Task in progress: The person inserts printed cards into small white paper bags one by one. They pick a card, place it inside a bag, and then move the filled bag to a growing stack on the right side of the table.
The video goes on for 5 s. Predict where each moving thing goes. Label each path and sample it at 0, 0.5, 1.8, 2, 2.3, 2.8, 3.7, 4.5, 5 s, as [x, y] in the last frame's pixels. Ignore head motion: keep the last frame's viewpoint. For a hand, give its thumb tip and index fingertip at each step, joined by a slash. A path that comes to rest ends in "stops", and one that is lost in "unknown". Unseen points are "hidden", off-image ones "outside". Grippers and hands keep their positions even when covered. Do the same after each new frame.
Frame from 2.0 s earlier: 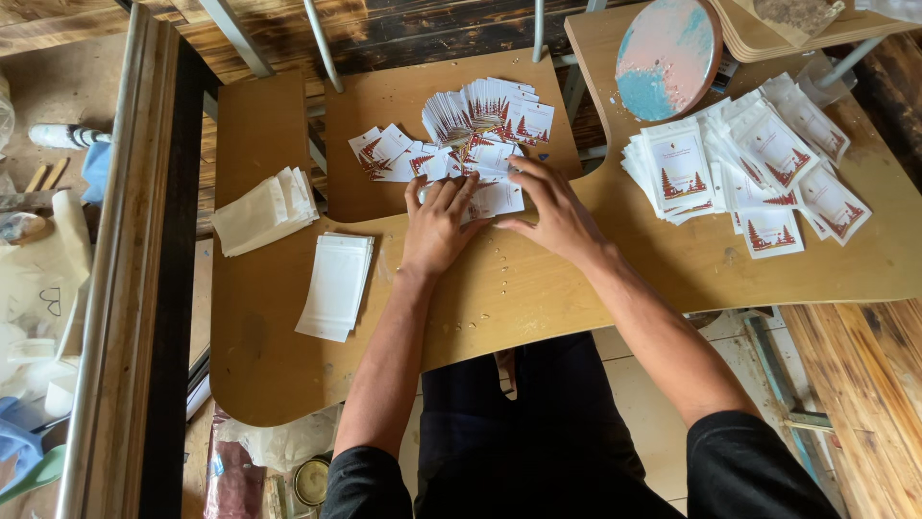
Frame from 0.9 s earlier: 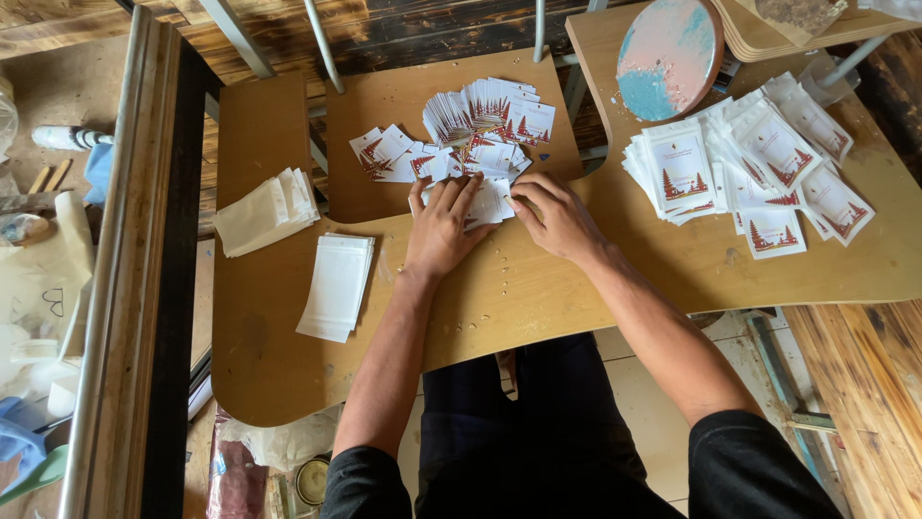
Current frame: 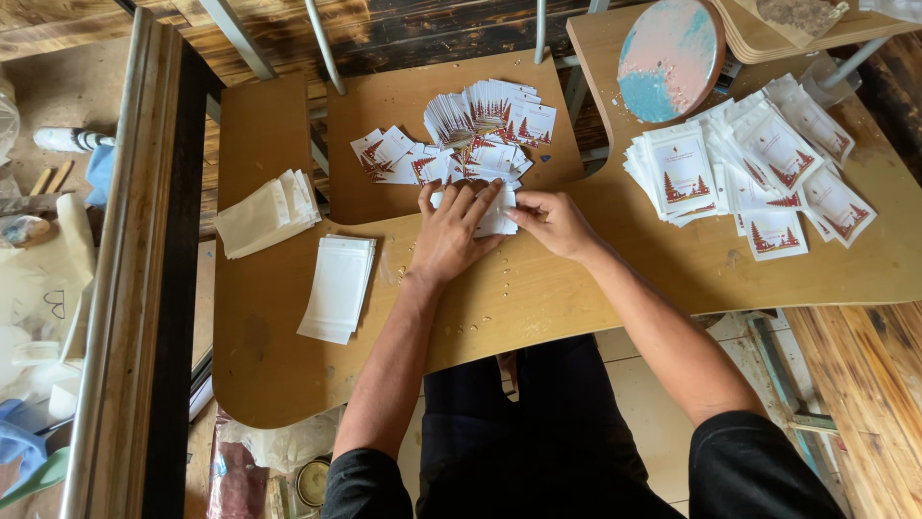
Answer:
white bag with clear front: [481, 212] [485, 209] [502, 220] [503, 221] [506, 224] [496, 206] [499, 236] [508, 242] [510, 238]
card with red tree print: [488, 213] [488, 211] hidden hidden hidden [493, 211] [500, 246] [510, 250] [510, 245]
left hand: [500, 237]/[497, 183] [498, 239]/[489, 176] [506, 245]/[507, 192] [509, 246]/[509, 194] [512, 248]/[509, 198] [509, 237]/[485, 175] [497, 206]/[499, 200] [496, 213]/[501, 214] [478, 200]/[485, 228]
right hand: [510, 215]/[506, 211] [510, 213]/[514, 209] [503, 223]/[520, 219] [505, 224]/[523, 219] [510, 224]/[524, 221] [517, 194]/[526, 218] [505, 211]/[504, 213] [510, 204]/[505, 211] [522, 194]/[527, 221]

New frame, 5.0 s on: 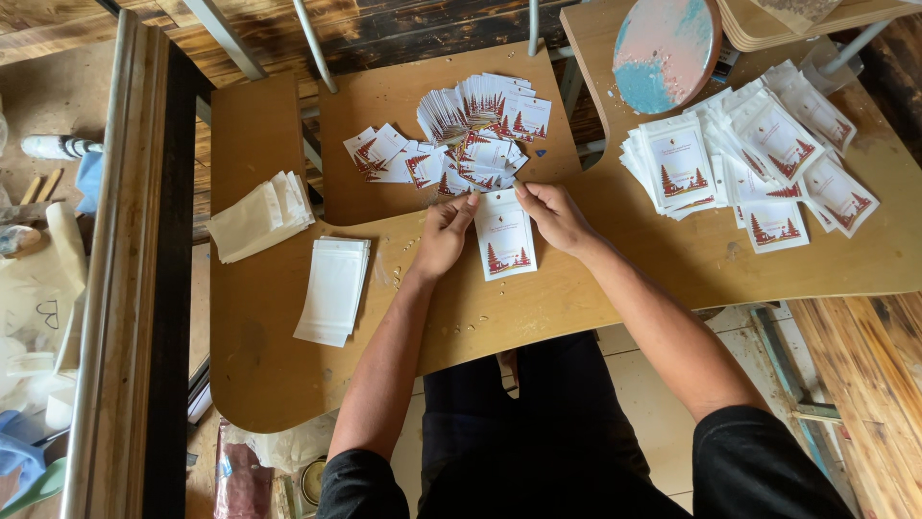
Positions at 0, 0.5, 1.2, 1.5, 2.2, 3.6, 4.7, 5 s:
white bag with clear front: [506, 235] [498, 215] [494, 176] [542, 138] [693, 155] [684, 152] [681, 172] [681, 172]
card with red tree print: [506, 242] [499, 224] [497, 185] [545, 149] [693, 166] [685, 162] [685, 183] [685, 183]
left hand: [472, 198]/[480, 225] [478, 202]/[485, 189] [448, 210]/[447, 158] [453, 211]/[450, 162] [461, 219]/[470, 166] [461, 221]/[470, 167] [454, 208]/[463, 193] [397, 196]/[401, 173]
right hand: [517, 190]/[522, 217] [517, 187]/[517, 204] [517, 193]/[522, 171] [571, 154]/[576, 138] [733, 167]/[740, 143] [656, 175]/[681, 147] [496, 212]/[496, 201] [496, 213]/[493, 197]

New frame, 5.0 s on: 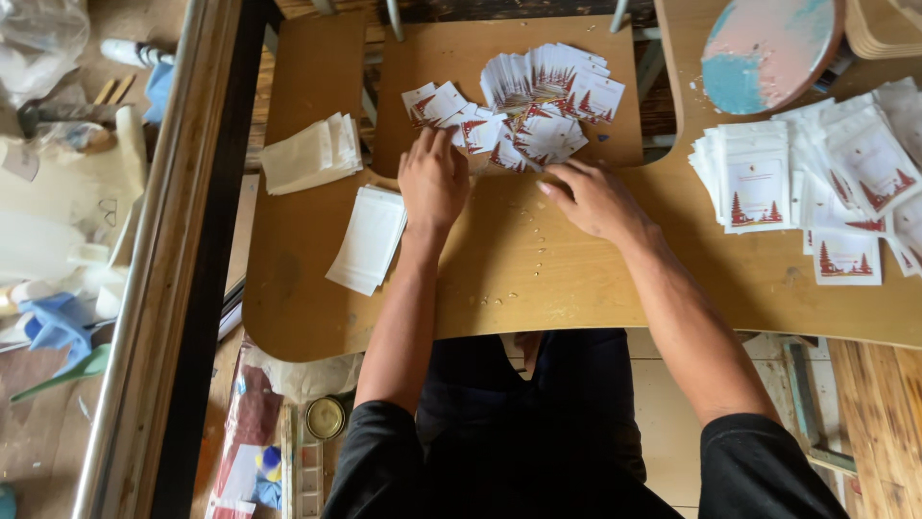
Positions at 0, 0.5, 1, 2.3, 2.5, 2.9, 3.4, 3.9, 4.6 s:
white bag with clear front: [366, 242] [366, 242] [361, 231] [484, 195] [512, 179] [525, 161] [526, 167] [529, 174] [523, 175]
left hand: [449, 155]/[457, 131] [381, 215]/[334, 195] [380, 240]/[337, 220] [466, 204]/[457, 189] [490, 194]/[487, 175] [500, 176]/[501, 154] [504, 184]/[507, 160] [510, 182]/[517, 155] [509, 183]/[510, 141]
right hand: [545, 190]/[545, 173] [545, 191]/[539, 174] [544, 189]/[540, 172] [544, 189]/[544, 173] [550, 189]/[550, 179] [568, 175]/[548, 150] [566, 177]/[546, 147] [589, 151]/[575, 124] [547, 157]/[546, 154]

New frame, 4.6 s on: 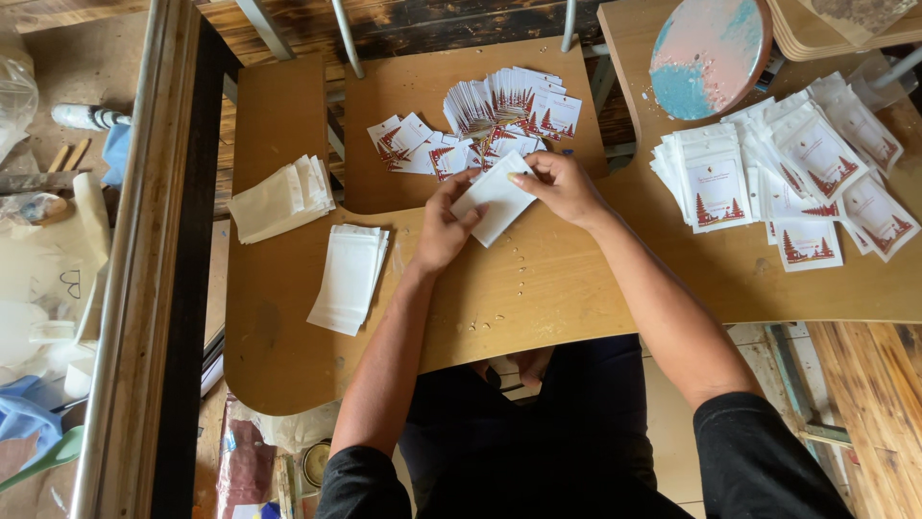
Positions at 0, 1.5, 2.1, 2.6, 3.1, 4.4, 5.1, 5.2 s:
white bag with clear front: [494, 199] [485, 197] [483, 208] [483, 208] [486, 211] [466, 209] [452, 189] [452, 189]
left hand: [482, 207]/[477, 167] [510, 229]/[498, 169] [505, 240]/[503, 180] [505, 236]/[499, 179] [510, 237]/[502, 181] [493, 221]/[488, 184] [482, 204]/[458, 153] [483, 204]/[458, 153]
right hand: [515, 179]/[513, 176] [503, 197]/[505, 195] [507, 211]/[510, 209] [508, 212]/[506, 209] [501, 213]/[511, 212] [518, 177]/[516, 171] [498, 165]/[513, 131] [490, 162]/[510, 129]

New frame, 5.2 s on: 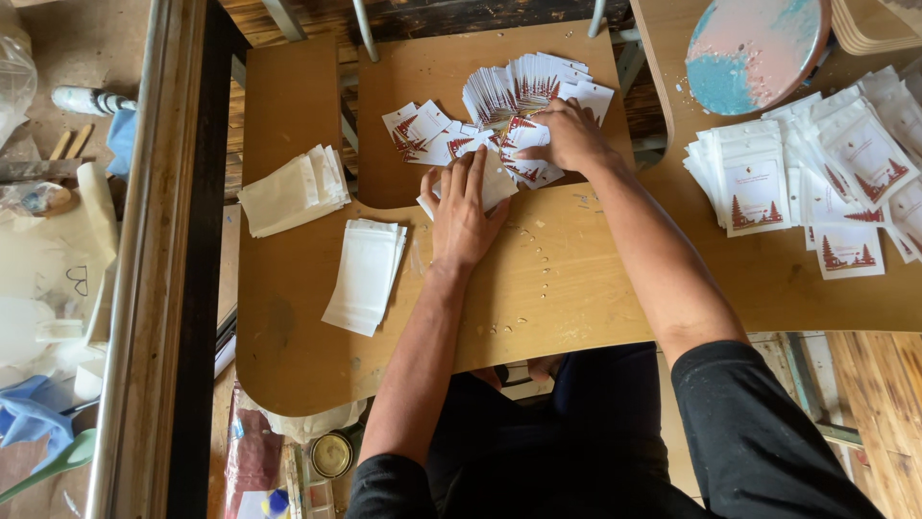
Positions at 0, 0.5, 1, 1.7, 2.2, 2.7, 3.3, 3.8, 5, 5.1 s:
white bag with clear front: [473, 186] [475, 188] [480, 187] [479, 198] [480, 202] [481, 202] [484, 203] stops
card with red tree print: [529, 136] [527, 138] [558, 150] [563, 183] [555, 187] [552, 185] [539, 198] [535, 202] [527, 203] [526, 203]
left hand: [504, 203]/[481, 148] [506, 204]/[482, 148] [509, 208]/[498, 151] [507, 217]/[505, 166] [508, 220]/[507, 170] [510, 222]/[505, 170] [513, 223]/[506, 170] [511, 224]/[509, 175] stops
right hand: [512, 157]/[532, 122] [526, 130]/[529, 118] [568, 137]/[560, 122] [547, 212]/[552, 153] [548, 215]/[545, 156] [548, 206]/[542, 163] [539, 214]/[535, 182] [540, 217]/[532, 190] [534, 221]/[530, 193] [532, 225]/[538, 196]

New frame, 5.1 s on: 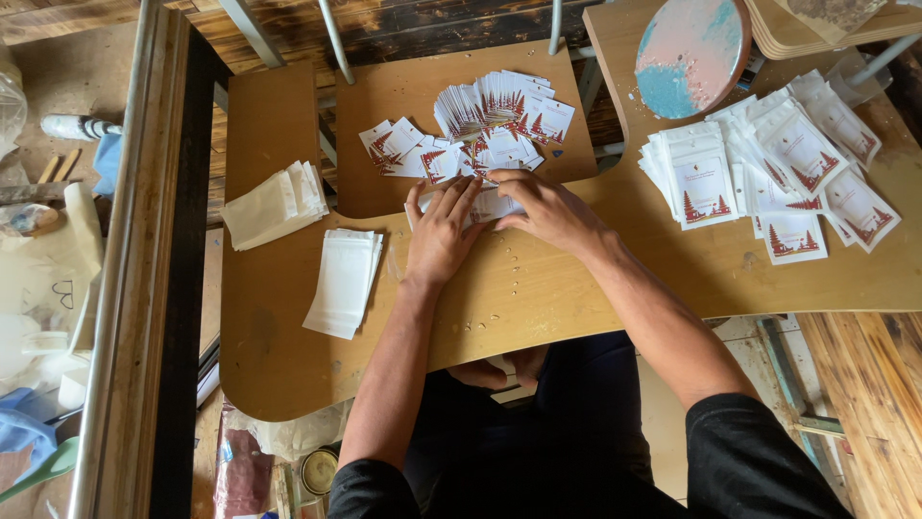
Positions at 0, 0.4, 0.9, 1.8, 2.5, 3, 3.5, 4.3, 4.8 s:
white bag with clear front: [460, 206] [469, 202] [473, 202] [473, 212] [479, 205] [489, 214] [493, 215] [487, 214] [492, 235]
card with red tree print: [490, 203] [494, 199] [489, 203] [486, 215] [484, 208] [488, 217] [491, 218] [487, 224] [494, 244]
left hand: [483, 226]/[479, 180] [483, 226]/[476, 176] [489, 226]/[483, 175] [501, 238]/[498, 183] [493, 232]/[485, 175] [498, 240]/[497, 184] [498, 242]/[497, 187] [483, 207]/[456, 183] [489, 204]/[487, 196]
right hand: [499, 224]/[501, 196] [518, 184]/[522, 171] [512, 192]/[518, 196] [498, 207]/[508, 210] [507, 210]/[505, 210] [499, 219]/[509, 214] [496, 218]/[512, 213] [508, 188]/[503, 192] [501, 197]/[499, 205]

